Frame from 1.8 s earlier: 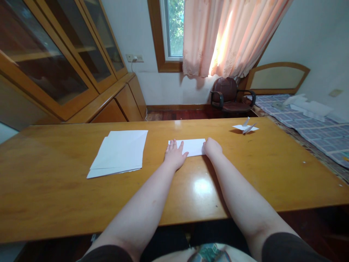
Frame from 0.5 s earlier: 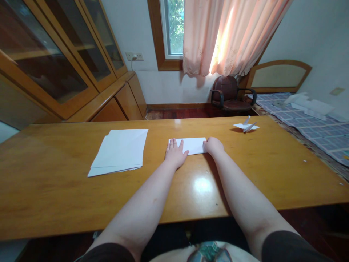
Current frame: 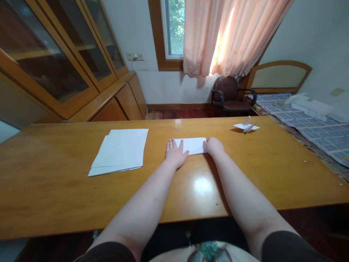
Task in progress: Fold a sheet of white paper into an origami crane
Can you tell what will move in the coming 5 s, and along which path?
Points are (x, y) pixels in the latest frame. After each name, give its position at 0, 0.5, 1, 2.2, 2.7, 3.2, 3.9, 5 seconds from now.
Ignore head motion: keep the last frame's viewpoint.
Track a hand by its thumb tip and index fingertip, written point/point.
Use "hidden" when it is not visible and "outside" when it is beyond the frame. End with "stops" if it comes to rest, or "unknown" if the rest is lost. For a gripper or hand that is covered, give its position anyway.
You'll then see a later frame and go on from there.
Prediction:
right hand: (205, 142)/(208, 144) (205, 142)/(207, 144) (204, 143)/(208, 139) (196, 155)/(199, 153) (207, 154)/(211, 154) (194, 146)/(196, 146) (193, 147)/(194, 148) (210, 145)/(211, 145)

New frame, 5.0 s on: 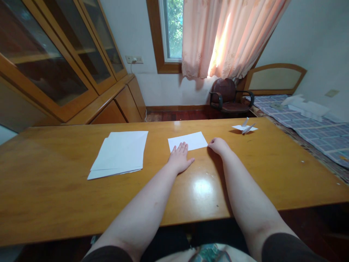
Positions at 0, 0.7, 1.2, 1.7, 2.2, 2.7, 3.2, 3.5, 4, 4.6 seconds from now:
left hand: (194, 159)/(188, 145) (187, 150)/(185, 150) (187, 151)/(185, 152) (180, 151)/(179, 153) (169, 151)/(168, 152) (168, 145)/(167, 145) (172, 147)/(169, 141) (177, 151)/(183, 145) (179, 150)/(181, 144) (177, 148)/(174, 141)
right hand: (210, 146)/(211, 146) (192, 150)/(192, 140) (191, 150)/(192, 140) unknown

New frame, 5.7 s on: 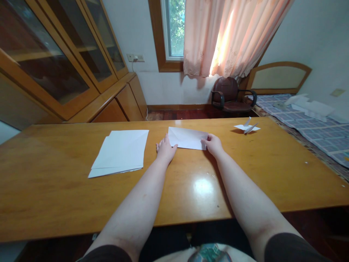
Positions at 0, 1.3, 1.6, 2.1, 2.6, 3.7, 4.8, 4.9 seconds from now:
white paper sheet: (188, 138) (192, 146) (192, 146) (191, 146) (191, 146) (189, 137) (191, 144) (191, 145)
left hand: (176, 144)/(167, 133) (196, 163)/(196, 150) (194, 162)/(192, 148) (181, 148)/(176, 141) (174, 146)/(175, 140) (173, 141)/(171, 139) (194, 161)/(195, 147) (194, 160)/(194, 147)
right hand: (202, 141)/(201, 138) (209, 142)/(211, 134) (197, 146)/(191, 140) (201, 144)/(202, 136) (202, 144)/(201, 137) (205, 134)/(204, 139) (206, 138)/(208, 143) (207, 139)/(208, 143)

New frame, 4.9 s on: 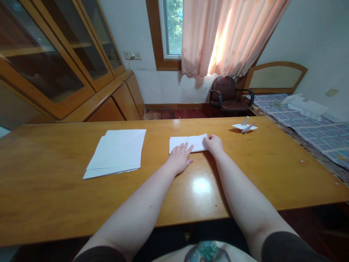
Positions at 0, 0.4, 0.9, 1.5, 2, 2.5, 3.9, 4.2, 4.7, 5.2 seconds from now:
left hand: (192, 160)/(192, 146) (191, 154)/(188, 143) (191, 156)/(183, 147) (191, 154)/(185, 143) (189, 152)/(185, 142) (187, 151)/(185, 142) stops

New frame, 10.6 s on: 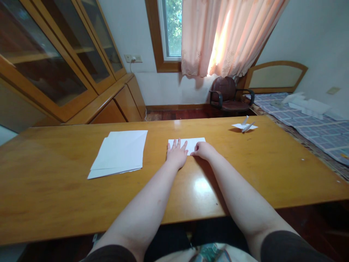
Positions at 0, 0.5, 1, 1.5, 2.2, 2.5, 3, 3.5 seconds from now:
white paper sheet: (188, 147) (188, 147) (188, 147) (187, 147) (187, 147) (187, 146) (186, 144) (184, 140)
right hand: (191, 155)/(196, 152) (197, 155)/(201, 152) (209, 155)/(214, 151) (190, 147)/(190, 139) (188, 149)/(190, 138) unknown

